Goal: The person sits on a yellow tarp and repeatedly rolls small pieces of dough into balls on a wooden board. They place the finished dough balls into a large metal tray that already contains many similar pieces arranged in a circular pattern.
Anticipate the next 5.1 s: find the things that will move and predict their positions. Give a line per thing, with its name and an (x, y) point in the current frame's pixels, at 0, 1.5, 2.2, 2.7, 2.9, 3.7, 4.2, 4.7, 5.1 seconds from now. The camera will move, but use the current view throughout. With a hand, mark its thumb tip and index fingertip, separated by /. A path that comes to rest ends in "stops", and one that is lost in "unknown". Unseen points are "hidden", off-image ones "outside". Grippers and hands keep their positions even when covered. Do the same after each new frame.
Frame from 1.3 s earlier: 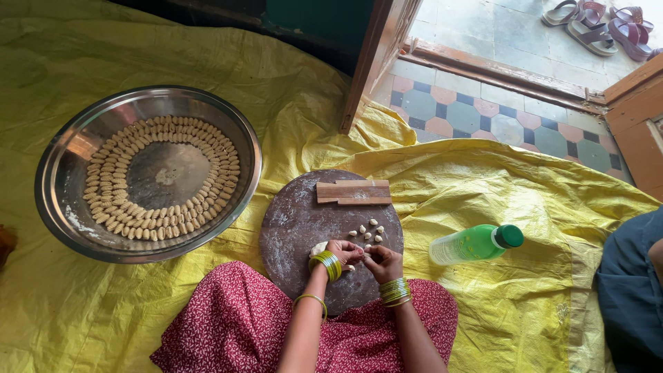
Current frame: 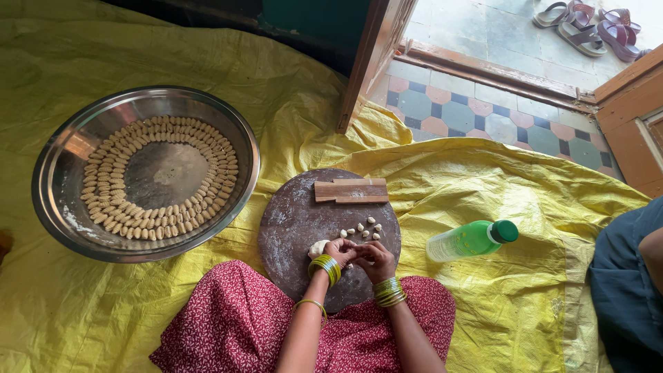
small dough ball: hidden (373, 261) (364, 253) (362, 249) (363, 249) (362, 241) (363, 244) stops
left hand: (361, 248)/(357, 244) (346, 264)/(347, 252) (362, 256)/(362, 250) (362, 251)/(361, 243) (361, 249)/(360, 245) (360, 246)/(356, 241) (359, 247)/(357, 238) (357, 246)/(354, 238) (357, 249)/(357, 248)
right hand: (354, 259)/(356, 246) (375, 261)/(374, 256) (366, 255)/(371, 247) (367, 254)/(364, 247) (366, 255)/(364, 247) (368, 246)/(365, 237) (366, 247)/(367, 235) (369, 247)/(366, 239) (360, 255)/(360, 242)

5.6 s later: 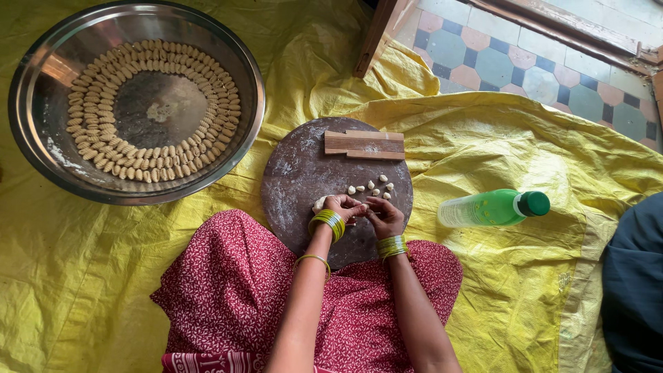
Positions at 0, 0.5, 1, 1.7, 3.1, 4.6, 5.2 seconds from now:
small dough ball: (366, 207) (361, 202) (362, 200) (372, 203) (359, 213) (378, 195) (380, 194)
left hand: (364, 206)/(360, 205) (359, 202)/(359, 202) (361, 202)/(360, 202) (351, 193)/(354, 200) (356, 208)/(355, 217) (342, 201)/(352, 202) (343, 206)/(340, 203)
right hand: (366, 210)/(368, 200) (366, 209)/(366, 201) (367, 205)/(367, 200) (366, 205)/(365, 200) (366, 208)/(366, 210) (380, 203)/(381, 195) (355, 212)/(355, 206)

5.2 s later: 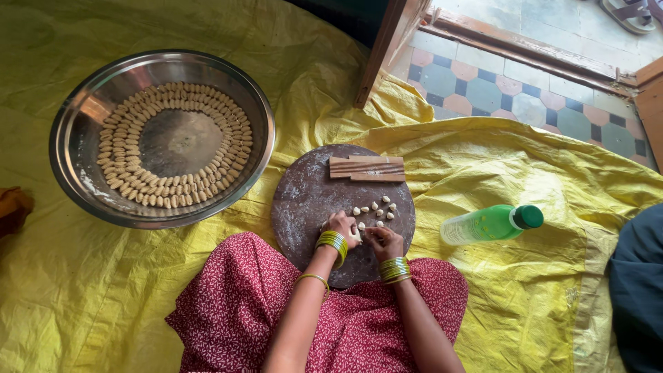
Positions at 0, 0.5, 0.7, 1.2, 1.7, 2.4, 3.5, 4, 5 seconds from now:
small dough ball: hidden (358, 234) (368, 228) (400, 222) hidden hidden hidden hidden hidden
left hand: (355, 229)/(352, 226) (350, 237)/(352, 229) (350, 217)/(346, 216) (359, 244)/(354, 221) (357, 229)/(352, 218) (356, 237)/(351, 221) (379, 216)/(377, 212) (384, 226)/(384, 219) (385, 223)/(383, 217)
right hand: (367, 234)/(367, 228) (358, 237)/(360, 232) (369, 231)/(368, 226) (400, 226)/(401, 214) (377, 210)/(369, 204) (385, 209)/(388, 199) (391, 229)/(388, 221) (388, 224)/(388, 216) (393, 225)/(394, 216)

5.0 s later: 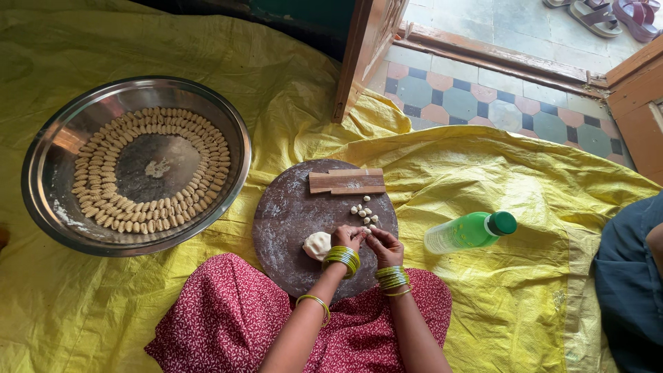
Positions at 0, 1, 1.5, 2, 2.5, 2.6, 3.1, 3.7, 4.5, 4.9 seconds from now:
small dough ball: (368, 230) (359, 234) (352, 248) (368, 243) hidden hidden hidden hidden hidden hidden
small dough ball: hidden hidden hidden hidden hidden hidden hidden (341, 252) (346, 243) (359, 241)
left hand: (365, 234)/(363, 228) (358, 235)/(358, 232) (352, 248)/(350, 246) (350, 238)/(350, 237) (341, 238)/(335, 241) (340, 248)/(335, 240) (341, 253)/(335, 238) (334, 258)/(336, 247) (346, 247)/(345, 239) (348, 242)/(339, 240)
right hand: (371, 237)/(373, 227) (368, 240)/(372, 225) (352, 251)/(354, 245) (369, 237)/(370, 232) (350, 236)/(349, 219) (335, 242)/(332, 227) (362, 241)/(360, 234) (339, 257)/(343, 251) (352, 243)/(349, 237) (357, 243)/(361, 238)

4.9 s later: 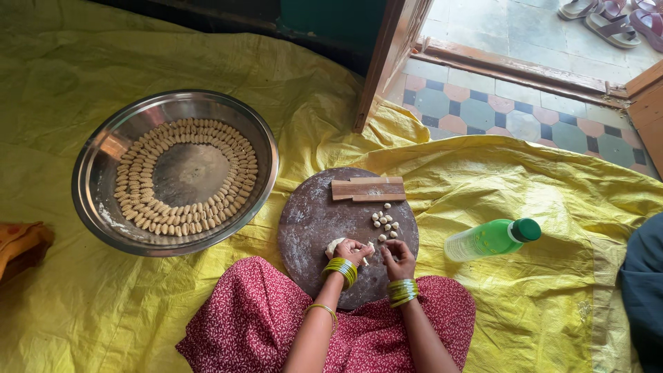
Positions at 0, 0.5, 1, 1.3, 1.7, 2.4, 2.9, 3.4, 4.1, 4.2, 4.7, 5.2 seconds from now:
small dough ball: (383, 245) (376, 249) (375, 249) (375, 248) (378, 246) (376, 244) (371, 241) (360, 239) (370, 256) (374, 257) (391, 248) hidden
left hand: (372, 247)/(363, 244) (372, 249)/(362, 231) (376, 250)/(372, 248) (374, 248)/(368, 246) (374, 241)/(373, 248) (376, 246)/(371, 245) (371, 243)/(367, 244) (365, 234)/(370, 241) (370, 263)/(369, 262) (369, 262)/(369, 264) (373, 248)/(374, 257) (375, 255)/(373, 254)
right hand: (382, 247)/(385, 242) (375, 254)/(375, 242) (376, 254)/(376, 247) (376, 254)/(376, 245) (383, 249)/(382, 241) (383, 249)/(381, 241) (377, 250)/(380, 239) (375, 255)/(376, 238) (373, 262)/(369, 253) (374, 260)/(371, 254) (392, 243)/(387, 243) (383, 248)/(384, 231)

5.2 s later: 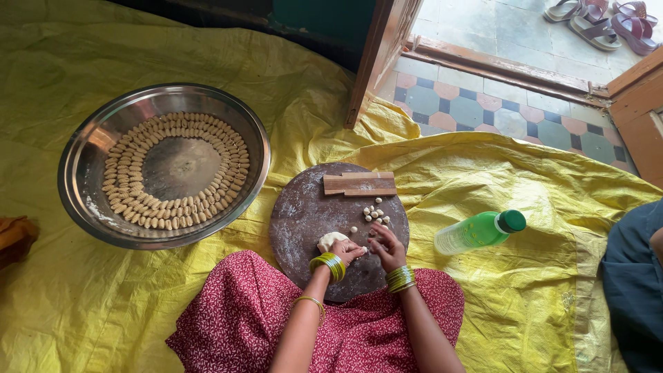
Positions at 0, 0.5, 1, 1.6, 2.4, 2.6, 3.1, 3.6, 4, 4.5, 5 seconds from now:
small dough ball: hidden hidden hidden hidden hidden hidden (359, 248) (367, 261) (361, 245) (365, 239) (366, 240)
left hand: (366, 249)/(364, 249) (411, 269)/(409, 252) (413, 278)/(410, 261) (419, 281)/(418, 263) (403, 255)/(400, 239) (351, 255)/(353, 235) (352, 251)/(349, 234) (348, 244)/(347, 230) (360, 250)/(358, 241) (363, 239)/(358, 243) (365, 241)/(357, 236)
right hand: (374, 242)/(374, 226) (386, 230)/(382, 231) (383, 236)/(379, 236) (380, 237)/(376, 236) (376, 242)/(379, 236) (370, 247)/(369, 239) (357, 253)/(361, 246) (366, 259)/(367, 261) (370, 243)/(366, 239) (371, 240)/(372, 235) (367, 244)/(368, 236)

